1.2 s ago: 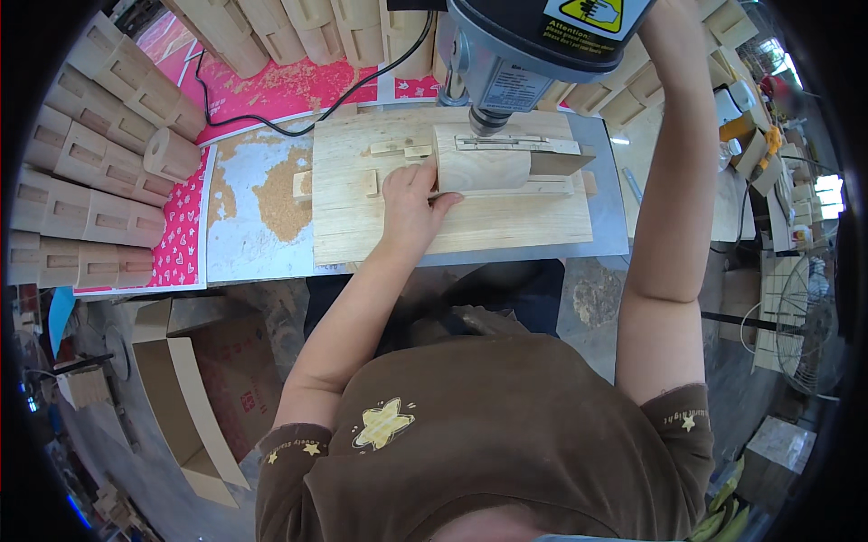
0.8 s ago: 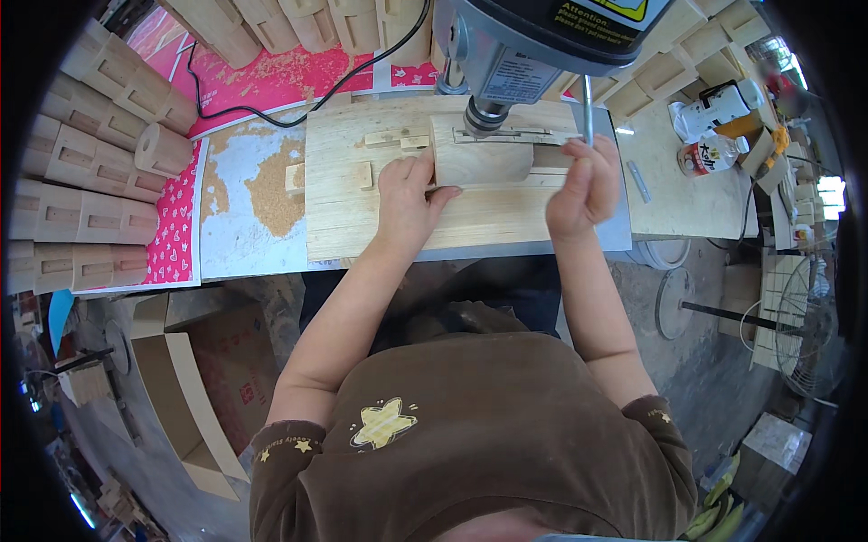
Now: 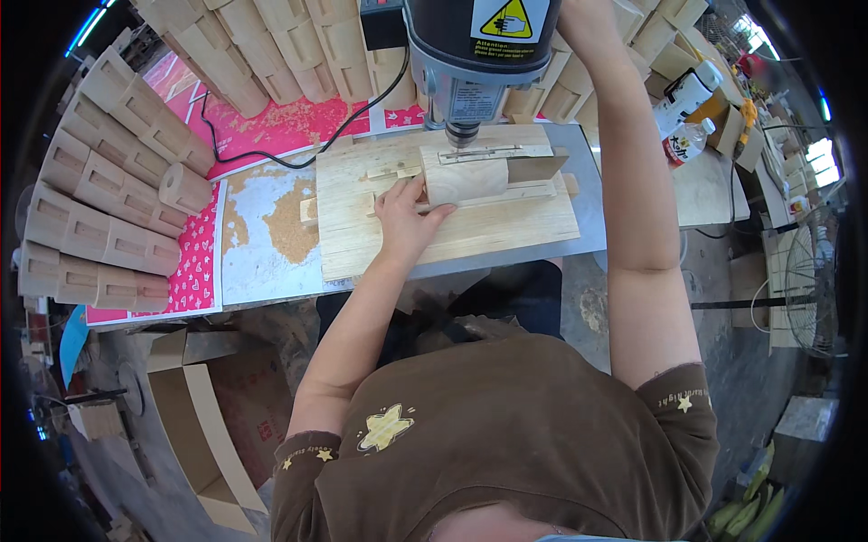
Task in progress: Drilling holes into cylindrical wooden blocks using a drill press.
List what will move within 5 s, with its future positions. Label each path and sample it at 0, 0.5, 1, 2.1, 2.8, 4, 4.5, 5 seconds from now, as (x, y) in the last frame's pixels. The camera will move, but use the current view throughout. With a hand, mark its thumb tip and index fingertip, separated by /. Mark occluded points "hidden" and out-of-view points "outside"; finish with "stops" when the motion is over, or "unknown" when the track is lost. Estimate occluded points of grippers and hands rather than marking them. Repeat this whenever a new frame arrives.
slotted cylindrical wooden block: (465, 173) (383, 215) (396, 235) (431, 181) (426, 182) (455, 177) (456, 177) (362, 234)
metal drilling guide jig: (522, 160) (487, 177) (484, 198) (490, 163) (485, 166) (504, 160) (513, 161) (477, 190)
left hand: (442, 212)/(423, 179) (365, 244)/(351, 227) (365, 209)/(364, 236) (412, 225)/(388, 185) (411, 226)/(386, 188) (432, 214)/(416, 176) (438, 214)/(417, 183) (347, 260)/(333, 246)
right hand: outside (517, 184)/(520, 162) (514, 204)/(515, 178) unknown

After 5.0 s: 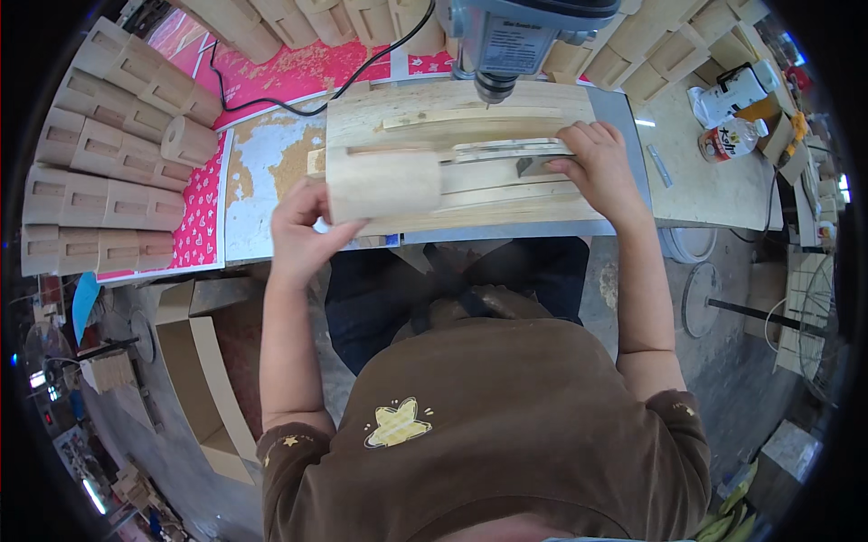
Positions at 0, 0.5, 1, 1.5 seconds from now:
slotted cylindrical wooden block: (384, 184) (462, 174) (469, 131) (463, 131)
metal drilling guide jig: (522, 153) (521, 160) (522, 119) (534, 124)
left hand: (364, 212)/(349, 195) (432, 162)/(421, 184) (452, 181)/(421, 130) (446, 178)/(422, 131)
right hand: (557, 161)/(563, 140) (550, 172)/(554, 148) (541, 136)/(537, 101) unknown

